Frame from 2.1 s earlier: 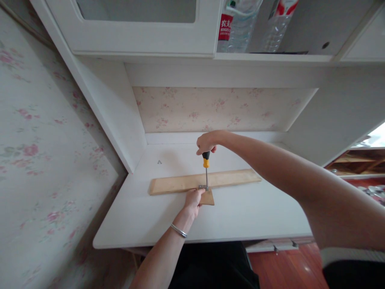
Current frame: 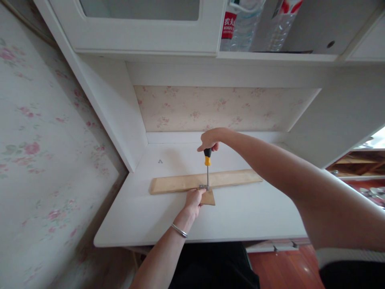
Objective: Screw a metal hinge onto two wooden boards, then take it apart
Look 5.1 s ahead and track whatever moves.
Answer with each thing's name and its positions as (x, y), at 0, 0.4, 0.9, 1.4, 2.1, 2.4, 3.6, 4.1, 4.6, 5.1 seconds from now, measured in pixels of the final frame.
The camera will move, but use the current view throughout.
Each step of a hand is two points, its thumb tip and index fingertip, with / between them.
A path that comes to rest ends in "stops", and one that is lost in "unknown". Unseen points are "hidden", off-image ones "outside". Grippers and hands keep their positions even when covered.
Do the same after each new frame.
yellow and black screwdriver: (208, 162) (207, 162) (207, 163) (207, 162) (207, 162) (209, 162) (209, 162) (211, 163) (209, 159) (217, 162)
right hand: (200, 153)/(209, 151) (201, 155)/(207, 152) (204, 157)/(202, 154) (202, 157)/(205, 154) (206, 158)/(203, 153) (205, 156)/(205, 152) (204, 155)/(208, 153) (207, 159)/(212, 155) (214, 154)/(206, 153) (224, 159)/(220, 155)

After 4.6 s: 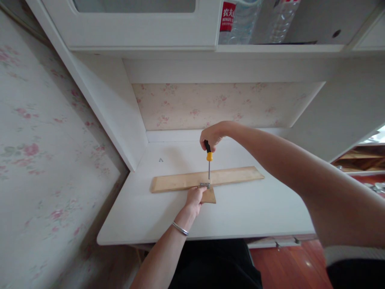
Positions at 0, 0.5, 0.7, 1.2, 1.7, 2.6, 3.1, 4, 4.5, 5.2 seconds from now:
yellow and black screwdriver: (209, 157) (218, 159) (227, 162) (245, 182) (250, 194) (252, 197) (251, 195) (250, 194) (252, 194) (230, 167)
small metal screw: (209, 185) (209, 185) (209, 185) (212, 186) hidden hidden hidden (160, 160) (161, 161) hidden
left hand: (208, 188)/(207, 186) (208, 187)/(208, 190) (208, 186)/(208, 194) (210, 189)/(211, 189) (212, 185)/(211, 188) (191, 163)/(190, 166) (156, 157)/(154, 161) (160, 160)/(160, 162) (160, 160)/(160, 161) (197, 192)/(198, 194)
right hand: (214, 151)/(206, 151) (224, 156)/(220, 152) (234, 161)/(232, 157) (257, 185)/(255, 182) (263, 199)/(260, 195) (267, 198)/(265, 197) (266, 197)/(264, 196) (267, 195)/(265, 195) (271, 195)/(269, 196) (248, 151)/(241, 158)

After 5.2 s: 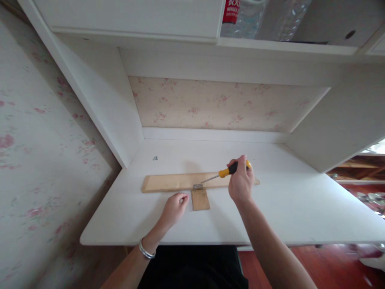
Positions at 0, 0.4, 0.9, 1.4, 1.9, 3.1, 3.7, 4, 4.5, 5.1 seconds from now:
yellow and black screwdriver: (224, 173) (203, 171) (199, 172) (193, 169) (199, 167) (204, 170) stops
left hand: (188, 195)/(190, 197) (190, 192)/(192, 189) (190, 193)/(193, 189) (186, 180)/(189, 176) (202, 160)/(204, 145) (210, 166)/(211, 160) (206, 165)/(212, 163) (209, 165)/(210, 160) (207, 164)/(210, 160) (210, 161)/(205, 156)
right hand: (244, 157)/(236, 163) (212, 151)/(209, 158) (202, 152)/(202, 160) (186, 153)/(188, 158) (201, 158)/(198, 147) (224, 186)/(221, 182) stops

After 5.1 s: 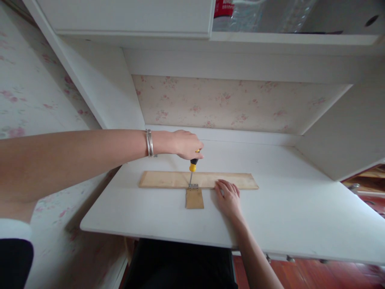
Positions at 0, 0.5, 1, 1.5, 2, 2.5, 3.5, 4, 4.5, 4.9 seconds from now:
left hand: (201, 160)/(197, 154) (201, 162)/(202, 155) (197, 164)/(203, 157) (195, 161)/(201, 156) (199, 158)/(202, 150) (202, 162)/(204, 152) (206, 153)/(198, 149) (195, 161)/(200, 158) (197, 162)/(203, 155) (195, 163)/(205, 157)

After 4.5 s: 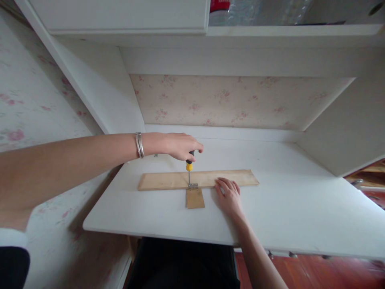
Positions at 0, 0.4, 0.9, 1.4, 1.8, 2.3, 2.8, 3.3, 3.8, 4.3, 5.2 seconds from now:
left hand: (196, 161)/(202, 154) (194, 162)/(204, 156) (196, 161)/(199, 156) (197, 161)/(198, 154) (196, 158)/(196, 153) (197, 159)/(195, 154) (195, 163)/(198, 152) (200, 157)/(192, 154) (196, 165)/(192, 158) (195, 165)/(198, 156) (197, 164)/(202, 155)

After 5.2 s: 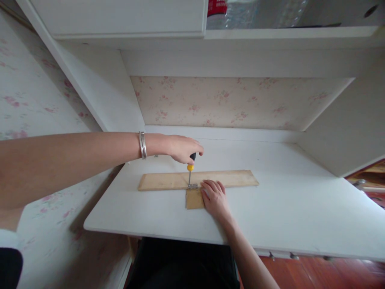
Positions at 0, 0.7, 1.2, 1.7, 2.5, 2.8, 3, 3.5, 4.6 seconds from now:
yellow and black screwdriver: (190, 167) (189, 167) (190, 169) (199, 152) (224, 179) (222, 180) stops
left hand: (196, 164)/(201, 155) (199, 162)/(197, 152) (197, 156)/(190, 154) (206, 150)/(195, 149) (189, 183)/(192, 187) (188, 182)/(190, 187) (188, 183)/(189, 187) (191, 183)/(186, 186) unknown
right hand: (205, 191)/(201, 184) (205, 191)/(201, 184) (205, 191)/(201, 184) (211, 189)/(211, 184) (219, 193)/(218, 189) stops

